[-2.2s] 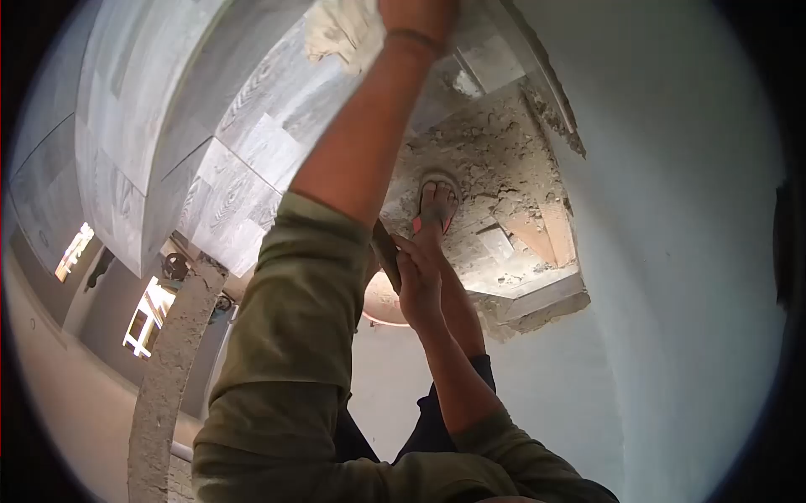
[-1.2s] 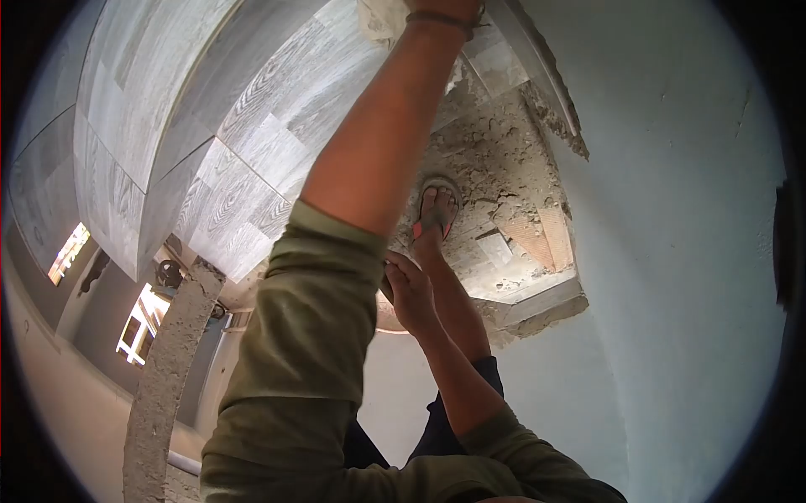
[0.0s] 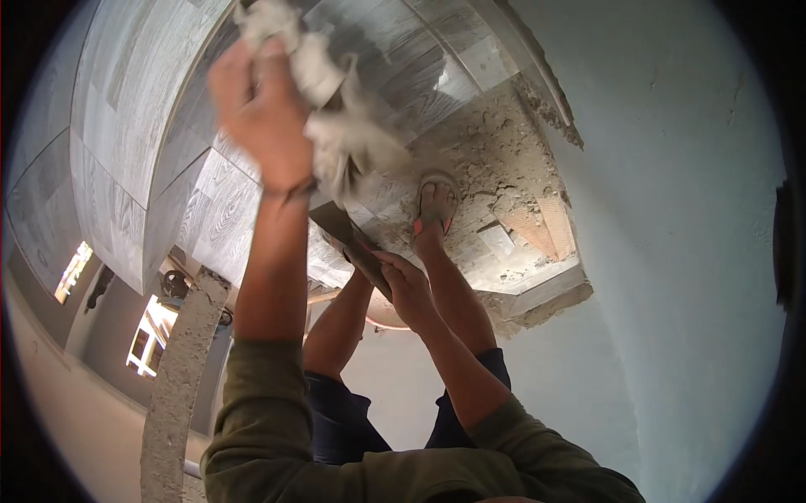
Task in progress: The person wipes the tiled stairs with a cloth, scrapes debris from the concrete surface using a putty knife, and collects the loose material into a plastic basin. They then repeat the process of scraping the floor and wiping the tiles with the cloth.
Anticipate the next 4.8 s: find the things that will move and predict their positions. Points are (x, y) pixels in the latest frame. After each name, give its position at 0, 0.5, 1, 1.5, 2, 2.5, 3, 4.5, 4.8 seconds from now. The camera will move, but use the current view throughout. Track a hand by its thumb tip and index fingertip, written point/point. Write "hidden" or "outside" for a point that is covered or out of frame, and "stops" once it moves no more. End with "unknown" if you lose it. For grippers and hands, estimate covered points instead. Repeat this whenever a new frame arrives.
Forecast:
dirty white cloth: (330, 107) (333, 42) (364, 59) (369, 62) (423, 78) (307, 170) (228, 204) (266, 153) (279, 153)
putty knife: (353, 244) (378, 290) (355, 284) (370, 289) (361, 283) (336, 273) (383, 251) (484, 319) (456, 268)
left hand: (307, 49)/(292, 31) outside (457, 40)/(456, 34) (465, 34)/(456, 23) (435, 6)/outside (268, 117)/(260, 80) (251, 217)/(223, 215) (293, 180)/(282, 167) (300, 168)/(287, 153)
right hand: (386, 267)/(375, 256) (381, 277)/(371, 266) (368, 280)/(360, 270) (376, 279)/(373, 285) (380, 280)/(373, 277) (363, 305)/(362, 276) (388, 296)/(395, 269) (474, 341)/(487, 330) (449, 293)/(459, 283)

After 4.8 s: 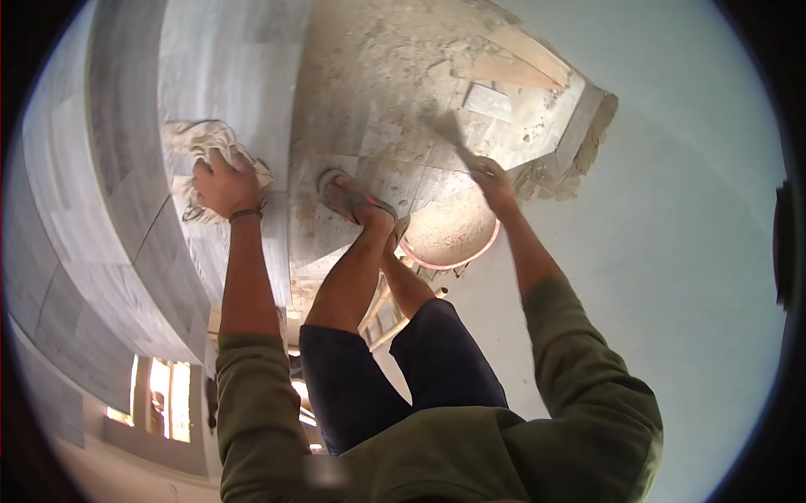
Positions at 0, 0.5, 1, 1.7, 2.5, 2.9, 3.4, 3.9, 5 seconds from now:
dirty white cloth: (212, 151) (246, 80) (249, 79) (246, 78) (193, 175) (186, 198) (189, 210) (194, 200) (217, 226)
putty knife: (461, 146) (402, 137) stops
pair of grey and orange-backed tile offcuts: (499, 83) (499, 83) (496, 89) (499, 85) (399, 95) (210, 84) (173, 90) (205, 96) (205, 96)
long narrow tile strip: (531, 53) (531, 53) (531, 53) (531, 53) (531, 53) (531, 53) (531, 53) (531, 53) (512, 78)
left hand: (237, 150)/(218, 147) (272, 85)/(247, 74) (274, 84)/(244, 75) (273, 83)/(244, 76) (214, 164)/(196, 167) (204, 186)/(188, 191) (204, 182)/(187, 189) (201, 181)/(185, 189) (226, 214)/(209, 224)
right hand: (472, 174)/(474, 158) (489, 106)/(490, 95) (490, 112)/(495, 92) (507, 93)/(503, 92) (452, 143)/(445, 129) (223, 100)/(227, 112) (173, 90)/(194, 85) (349, 4)/outside (544, 106)/(541, 95)

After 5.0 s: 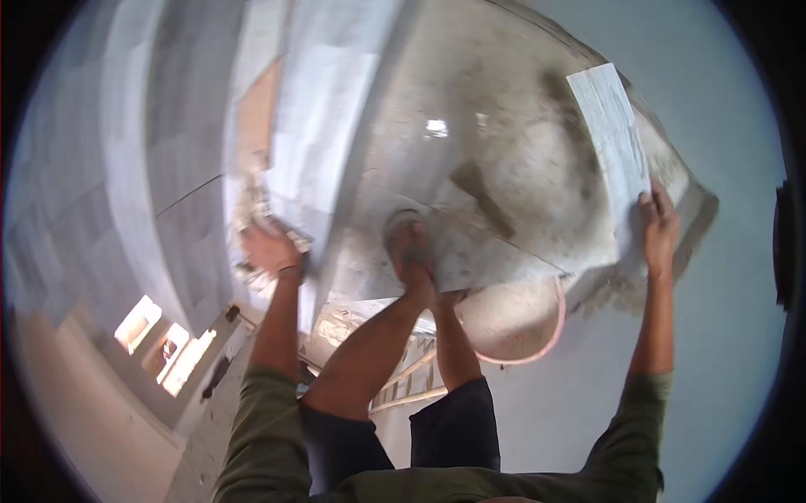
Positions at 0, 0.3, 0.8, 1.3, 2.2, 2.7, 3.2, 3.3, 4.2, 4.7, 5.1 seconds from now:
dirty white cloth: (257, 226) (252, 228) (260, 223) (259, 223) (264, 218) (267, 219) (280, 243) (273, 244) (267, 256) stops
putty knife: (484, 199) (484, 199) (484, 199) (483, 192) (538, 364) (525, 355) (506, 363) (484, 373) (405, 414) (406, 380) (405, 369)
pink plastic basin: (510, 321) (510, 321) (510, 321) (510, 321) (510, 321) (524, 348) (508, 336) (497, 332) (426, 387) (425, 354) (421, 338)
long narrow tile strip: (615, 151) (307, 114) hidden hidden hidden hidden hidden hidden hidden hidden hidden
left hand: (269, 218)/(251, 221) (265, 221)/(247, 219) (274, 215)/(256, 217) (272, 215)/(255, 216) (274, 222)/(255, 221) (282, 223)/(255, 217) (310, 255)/(262, 243) (303, 260)/(267, 240) (332, 279)/(293, 259) stops
right hand: (646, 191)/(644, 177) (315, 95)/(325, 79) (381, 163)/(386, 140) (493, 210)/(496, 202) (522, 367)/(526, 369) (512, 352)/(514, 352) (497, 363)/(499, 365) (479, 381)/(482, 381) (398, 407)/(398, 405) (400, 373)/(400, 375) (402, 365)/(401, 366)

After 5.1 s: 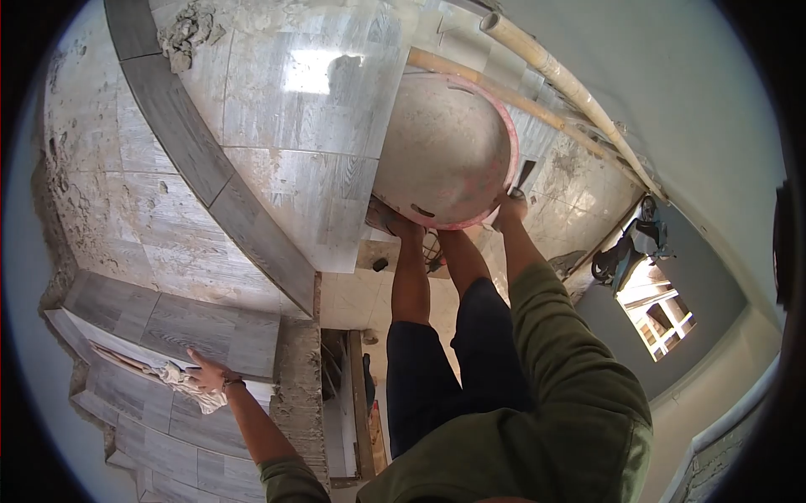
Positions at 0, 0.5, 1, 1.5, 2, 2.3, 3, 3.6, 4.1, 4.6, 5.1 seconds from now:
dirty white cloth: (191, 384) (191, 384) (191, 384) (191, 384) (191, 384) (191, 384) (191, 384) (174, 379) (174, 378) (169, 377) (176, 384)
putty knife: (521, 181) (470, 201) (428, 173) (511, 159) (530, 142) (603, 172) (516, 148) (377, 113) (359, 131) (444, 143) (564, 175)
pink plastic basin: (443, 151) (442, 152) (442, 152) (442, 152) (447, 154) (481, 165) (439, 151) (431, 167) (431, 167) (454, 156) (456, 191)
left hand: (190, 347)/(185, 371) (192, 344)/(189, 370) (191, 345)/(186, 369) (191, 345)/(185, 369) (195, 345)/(187, 372) (195, 345)/(187, 371) (194, 346)/(187, 371) (179, 369)/(184, 390) (182, 374)/(183, 392) (175, 373)/(176, 394) (174, 362)/(177, 375)
right hand: (502, 190)/(509, 189) (471, 228)/(479, 213) (438, 212)/(444, 203) (506, 182)/(518, 184) (516, 174)/(524, 160) (581, 210)/(586, 201) (496, 172)/(509, 164) (404, 146)/(401, 120) (356, 156)/(371, 141) (504, 173)/(518, 173) (531, 238)/(538, 204)

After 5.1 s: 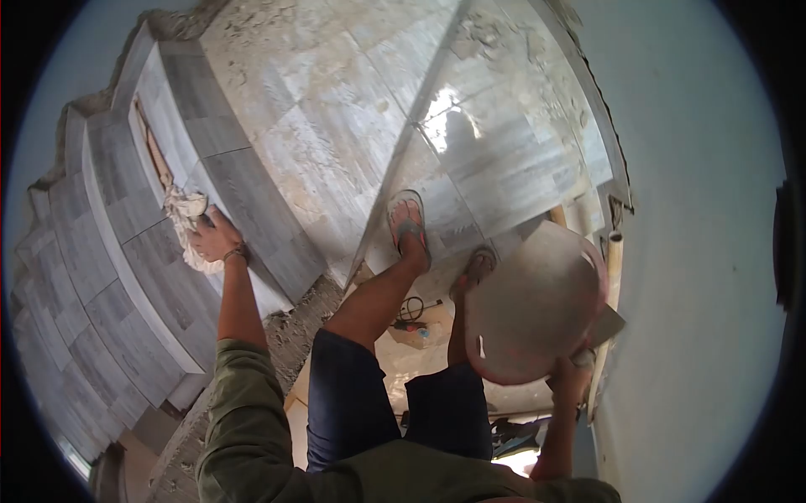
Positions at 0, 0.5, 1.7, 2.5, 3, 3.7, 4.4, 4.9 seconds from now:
dirty white cloth: (189, 223) (190, 218) (180, 214) (172, 205) stops
putty knife: (596, 337) (605, 147) (560, 96) (193, 22) (228, 9) (228, 15) (228, 22) (230, 1)
pink plastic basin: (535, 304) (512, 128) (504, 102) (517, 112) stops
left hand: (213, 207)/(196, 217) (213, 209)/(197, 216) (189, 174)/(184, 212) (177, 161)/(175, 194) (180, 163)/(176, 196) (181, 161)/(177, 195) (183, 162)/(177, 196) (177, 155)/(177, 187)
right hand: (561, 354)/(572, 341) (581, 166)/(580, 165) (549, 110)/(555, 94) (196, 17)/(199, 16) (229, 4)/(235, 1) (182, 43)/(194, 36) (232, 9)/(234, 10) outside

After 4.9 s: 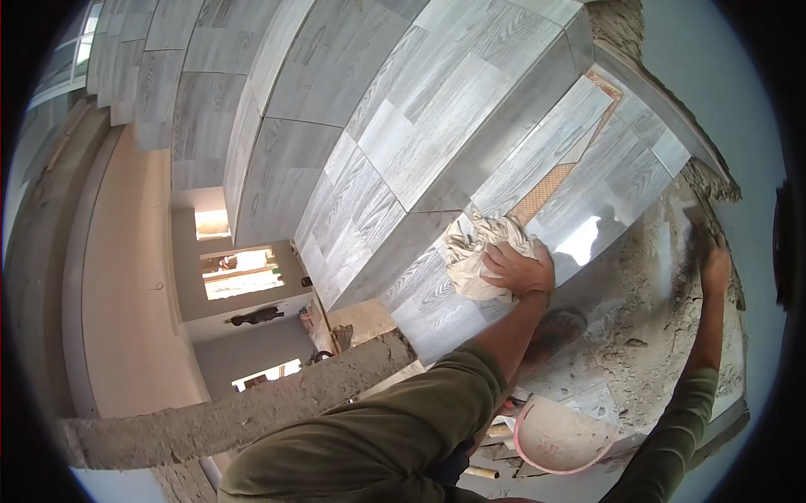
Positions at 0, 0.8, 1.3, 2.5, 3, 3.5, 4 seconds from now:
dirty white cloth: (481, 254) (473, 242) (475, 242) (472, 230) (475, 229) (468, 223) (466, 220)
putty knife: (703, 233) (693, 354) (715, 342) (657, 411) (638, 426) (645, 433) (652, 440)
left hand: (536, 239)/(500, 242) (526, 234)/(490, 238) (527, 234)/(488, 237) (523, 232)/(496, 240) (523, 237)/(497, 246) (519, 228)/(490, 236) (514, 226)/(486, 235)
right hand: (709, 246)/(711, 238) (697, 364)/(696, 368) (720, 348)/(721, 349) (664, 418)/(664, 418) (634, 438)/(630, 440) (734, 399)/(732, 409) (655, 445)/(653, 446)

